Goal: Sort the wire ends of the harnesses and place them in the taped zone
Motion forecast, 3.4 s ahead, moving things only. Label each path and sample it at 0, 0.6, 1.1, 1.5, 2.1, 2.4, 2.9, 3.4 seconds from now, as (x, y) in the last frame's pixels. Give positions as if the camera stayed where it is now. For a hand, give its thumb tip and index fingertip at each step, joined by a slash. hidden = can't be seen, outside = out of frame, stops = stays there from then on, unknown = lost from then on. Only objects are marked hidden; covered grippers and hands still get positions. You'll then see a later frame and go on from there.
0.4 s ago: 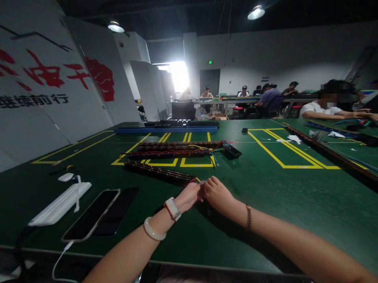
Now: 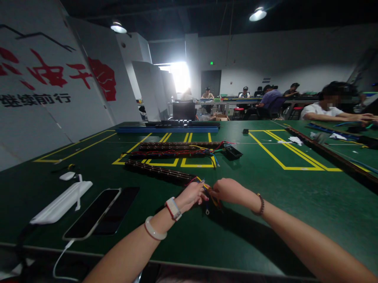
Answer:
left hand: (206, 182)/(209, 190) (204, 183)/(208, 190) (205, 184)/(209, 187) (204, 183)/(209, 188) (208, 186)/(211, 189) (207, 187)/(211, 188) (205, 188)/(201, 195) (203, 186)/(199, 188)
right hand: (211, 192)/(219, 195) (216, 177)/(222, 180) (211, 184)/(209, 181) (213, 184)/(207, 184) (185, 170)/(186, 171) (187, 173)/(186, 167) (222, 187)/(219, 182) (222, 190)/(222, 190)

